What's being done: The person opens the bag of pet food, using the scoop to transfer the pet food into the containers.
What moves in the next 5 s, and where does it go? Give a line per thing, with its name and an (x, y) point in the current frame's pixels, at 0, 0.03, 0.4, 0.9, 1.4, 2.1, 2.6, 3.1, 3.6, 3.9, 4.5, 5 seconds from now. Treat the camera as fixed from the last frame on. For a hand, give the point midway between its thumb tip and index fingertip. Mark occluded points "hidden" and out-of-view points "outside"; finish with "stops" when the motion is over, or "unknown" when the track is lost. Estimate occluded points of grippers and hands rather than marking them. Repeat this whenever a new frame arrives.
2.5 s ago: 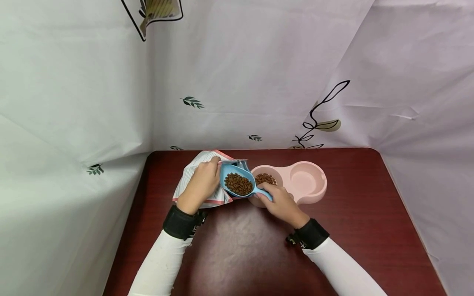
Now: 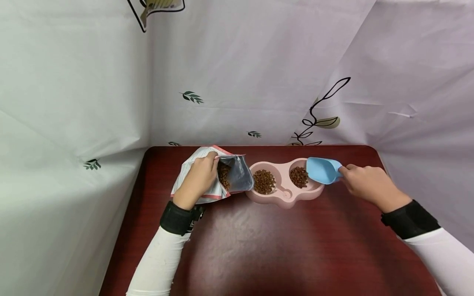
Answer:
pet food bag: (210, 175) (210, 175) (210, 175) (211, 175) (211, 175) (211, 175) (211, 174) (213, 177) (215, 186) (216, 189) (217, 196) (212, 192)
light blue plastic scoop: (327, 171) (327, 171) (328, 169) (335, 167) (345, 173) (339, 188) stops
left hand: (219, 159) (219, 159) (219, 159) (219, 159) (219, 159) (219, 159) (217, 159) (215, 159) (216, 167) (217, 171) (219, 178) (198, 206)
right hand: (350, 177) (350, 177) (351, 177) (355, 183) (353, 193) (338, 201) (336, 203) (355, 200) (318, 189) (292, 187) (241, 187) (236, 180)

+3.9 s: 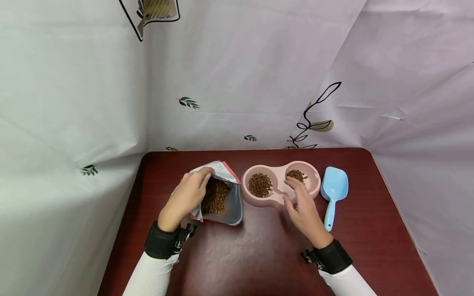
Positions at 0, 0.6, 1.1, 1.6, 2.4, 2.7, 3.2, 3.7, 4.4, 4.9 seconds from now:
pet food bag: (213, 192) (214, 199) (209, 195) (208, 194) (217, 210) (225, 215) (243, 216) stops
left hand: (213, 174) (215, 181) (194, 209) (197, 206) (187, 205) (191, 200) (212, 190) stops
right hand: (287, 189) (238, 190) (232, 183) (231, 183) (246, 205) (257, 212) (278, 215) (274, 196) stops

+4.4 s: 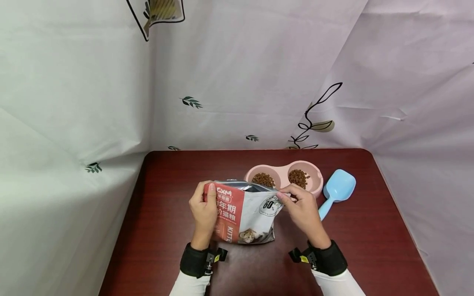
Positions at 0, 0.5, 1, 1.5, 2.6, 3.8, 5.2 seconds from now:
left hand: (215, 185) (217, 186) (225, 190) (231, 187) stops
right hand: (279, 195) (278, 196) (277, 196) (277, 195) (276, 192) (258, 189) unknown

